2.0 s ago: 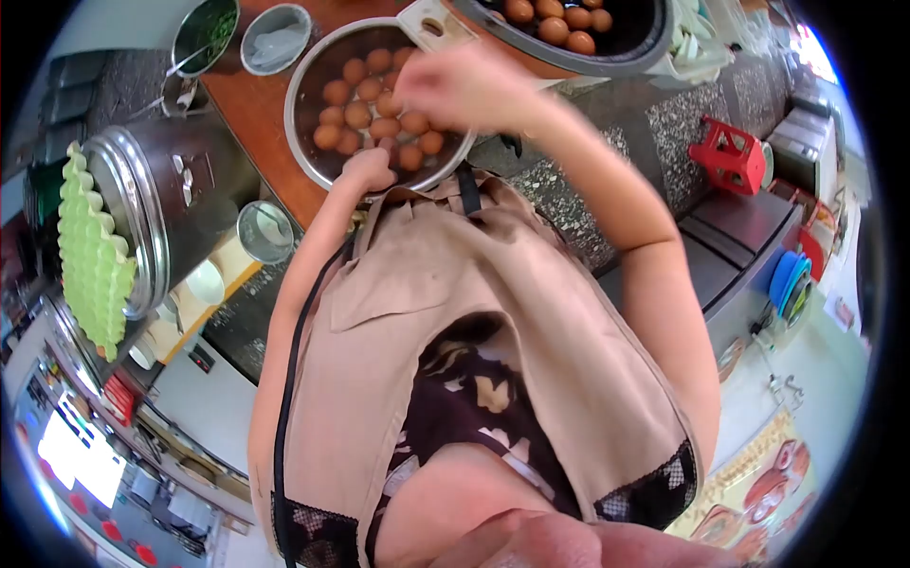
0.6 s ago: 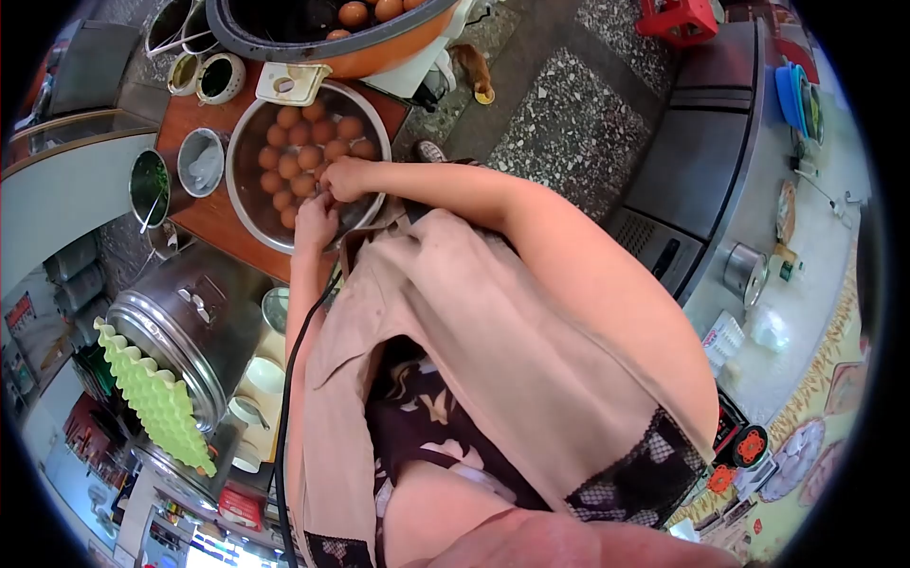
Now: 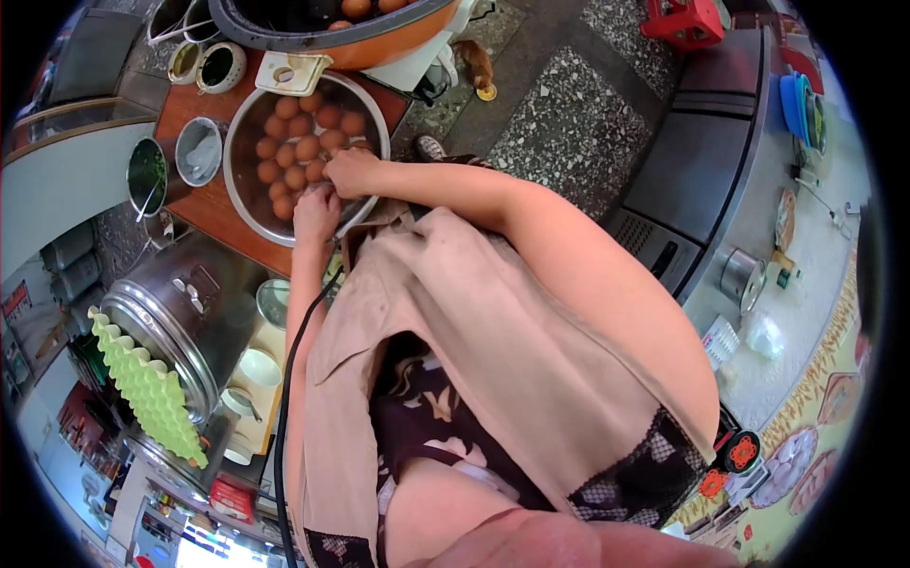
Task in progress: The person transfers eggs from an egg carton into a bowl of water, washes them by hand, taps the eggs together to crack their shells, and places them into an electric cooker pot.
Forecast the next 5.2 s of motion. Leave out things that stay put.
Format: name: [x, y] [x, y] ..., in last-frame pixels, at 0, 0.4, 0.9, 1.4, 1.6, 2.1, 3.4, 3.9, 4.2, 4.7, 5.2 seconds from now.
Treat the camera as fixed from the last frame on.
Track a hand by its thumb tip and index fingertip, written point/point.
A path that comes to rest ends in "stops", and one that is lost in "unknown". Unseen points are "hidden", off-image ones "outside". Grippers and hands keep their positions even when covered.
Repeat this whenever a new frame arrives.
left hand: [336, 194]/[334, 190] [334, 194]/[332, 187] [336, 195]/[332, 175] [334, 194]/[338, 185] [337, 190]/[335, 175] [283, 170]/[299, 165] [343, 204]/[346, 191] [347, 206]/[336, 188] [352, 195]/[338, 182] [346, 194]/[349, 182] [343, 186]/[341, 189]
right hand: [340, 188]/[339, 181] [333, 185]/[336, 173] [335, 181]/[327, 167] [340, 181]/[339, 176] [337, 174]/[335, 169] [302, 173]/[313, 182] outside [356, 171]/[352, 169] [343, 185]/[340, 175] stops

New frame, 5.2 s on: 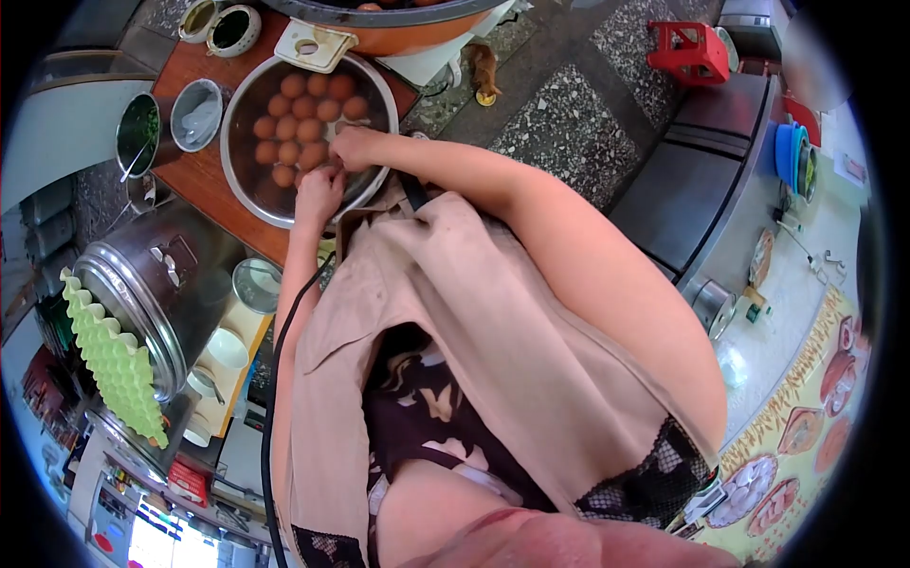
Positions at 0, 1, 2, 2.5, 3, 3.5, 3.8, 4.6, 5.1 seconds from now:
brown egg: hidden hidden hidden [338, 170] hidden hidden hidden hidden [276, 48]
left hand: [342, 172]/[339, 174] [339, 176]/[346, 163] [324, 164]/[311, 147] [339, 191]/[332, 158] [344, 190]/[343, 171] [336, 187]/[334, 164] [332, 175]/[328, 172] [325, 184]/[326, 163] [329, 163]/[324, 166]
right hand: [338, 170]/[341, 163] [338, 164]/[332, 150] [281, 1]/outside outside [340, 179]/[338, 169] [337, 177]/[339, 163] [338, 169]/[342, 163] [343, 166]/[336, 157] [262, 66]/[271, 36]

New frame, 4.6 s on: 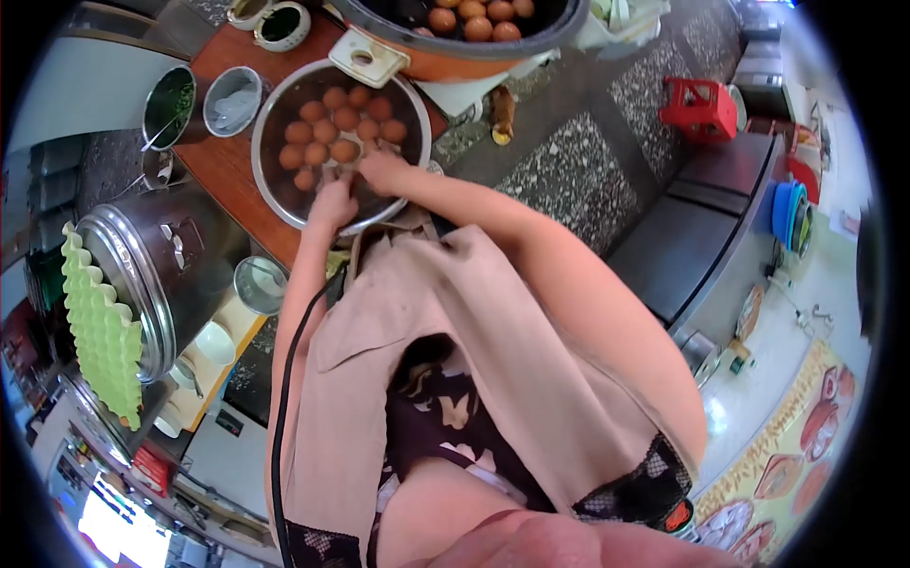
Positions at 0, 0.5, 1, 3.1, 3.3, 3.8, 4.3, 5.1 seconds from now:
left hand: [348, 195]/[352, 174] [355, 175]/[349, 178] [342, 153]/[356, 165] [347, 148]/[344, 160] [321, 147]/[341, 142] [352, 177]/[340, 146] [344, 175]/[332, 144] [342, 183]/[339, 148]
right hand: [368, 181]/[362, 171] [327, 65]/[340, 38] outside [346, 143]/[356, 149] [341, 145]/[338, 140] [343, 158]/[341, 155] [344, 151]/[337, 149] [342, 163]/[335, 150]

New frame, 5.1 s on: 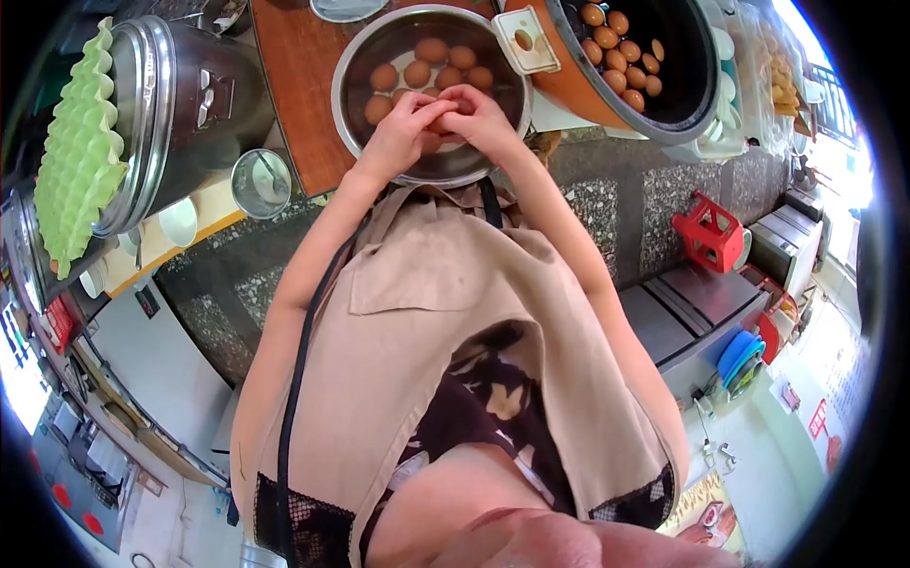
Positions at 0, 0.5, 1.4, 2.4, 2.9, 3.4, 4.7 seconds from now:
brown egg: [438, 122] [435, 112] [440, 116] [441, 109] [440, 104] [442, 99] hidden
left hand: [428, 134]/[451, 102] [435, 128]/[438, 88] [440, 128]/[453, 92] [445, 128]/[444, 91] [444, 124]/[442, 86] [444, 122]/[435, 83] [438, 104]/[430, 99]
right hand: [442, 116]/[436, 99] [439, 110]/[439, 94] [444, 106]/[443, 96] [452, 100]/[443, 93] [454, 105]/[440, 94] [444, 104]/[436, 93] [443, 102]/[439, 107]

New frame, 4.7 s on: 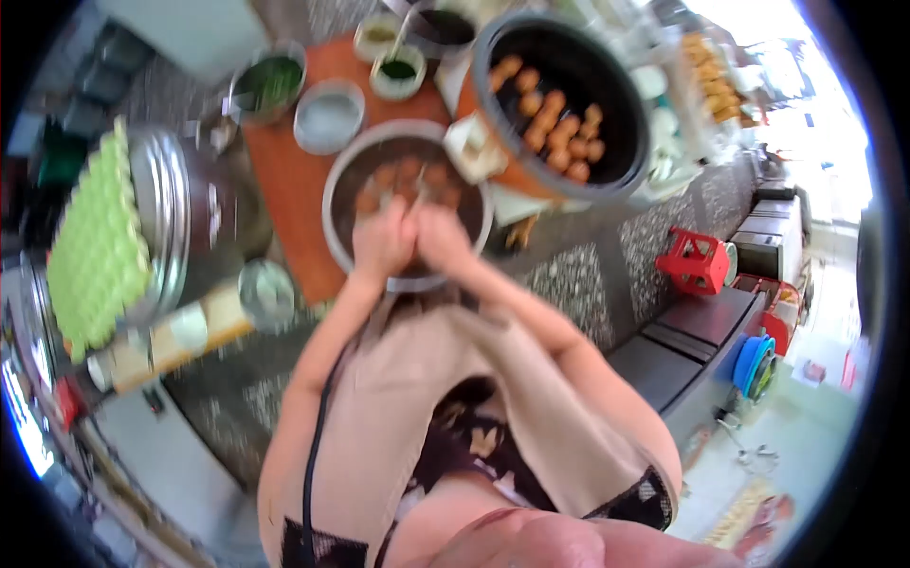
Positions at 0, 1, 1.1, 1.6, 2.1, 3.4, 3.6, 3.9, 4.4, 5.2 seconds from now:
left hand: [411, 218]/[404, 213] [403, 205]/[407, 216] [413, 214]/[411, 212] [417, 214]/[431, 204] [410, 235]/[424, 212] [401, 252]/[392, 250] [392, 261]/[391, 256] [400, 252]/[394, 244] [402, 266]/[404, 259] [418, 174]/[439, 165]
right hand: [416, 214]/[414, 218] [411, 215]/[418, 223] [413, 211]/[410, 227] [424, 214]/[419, 212] [431, 216]/[416, 222] [427, 254]/[430, 249] [427, 248]/[422, 239] [419, 250]/[422, 242] [418, 249]/[420, 236] [481, 178]/[465, 175]

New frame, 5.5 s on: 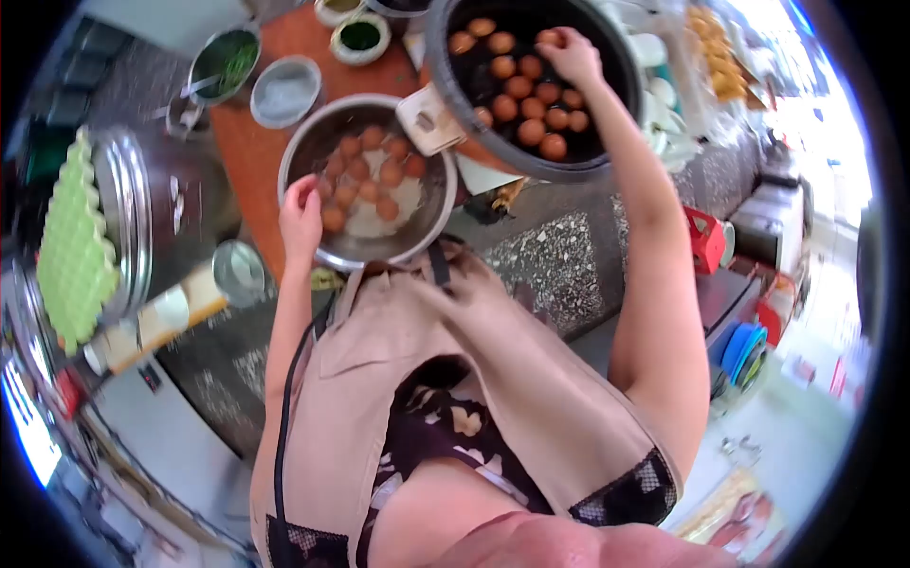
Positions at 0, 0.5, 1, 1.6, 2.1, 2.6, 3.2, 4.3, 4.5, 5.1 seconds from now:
brown egg: [497, 129] [549, 64] hidden hidden hidden hidden hidden hidden hidden hidden
brown egg: hidden hidden hidden hidden hidden [358, 206] [487, 66] hidden hidden hidden
brown egg: hidden hidden hidden hidden hidden [392, 209] [518, 72] hidden hidden hidden
left hand: [314, 191]/[314, 177] [346, 234]/[350, 216] [367, 233]/[361, 229] [367, 236]/[369, 228] [365, 236]/[370, 233] [354, 194]/[360, 196] [391, 195]/[392, 164] [379, 237]/[377, 218] [371, 240]/[374, 230] [374, 230]/[368, 224]
right hand: [538, 45]/[553, 31] [531, 45]/[539, 32] [388, 223]/[387, 216] [379, 221]/[387, 210] [384, 217]/[388, 213] [374, 193]/[372, 200] [486, 73]/[494, 60] [391, 204]/[390, 195] [383, 231]/[378, 221] [380, 215]/[387, 211]

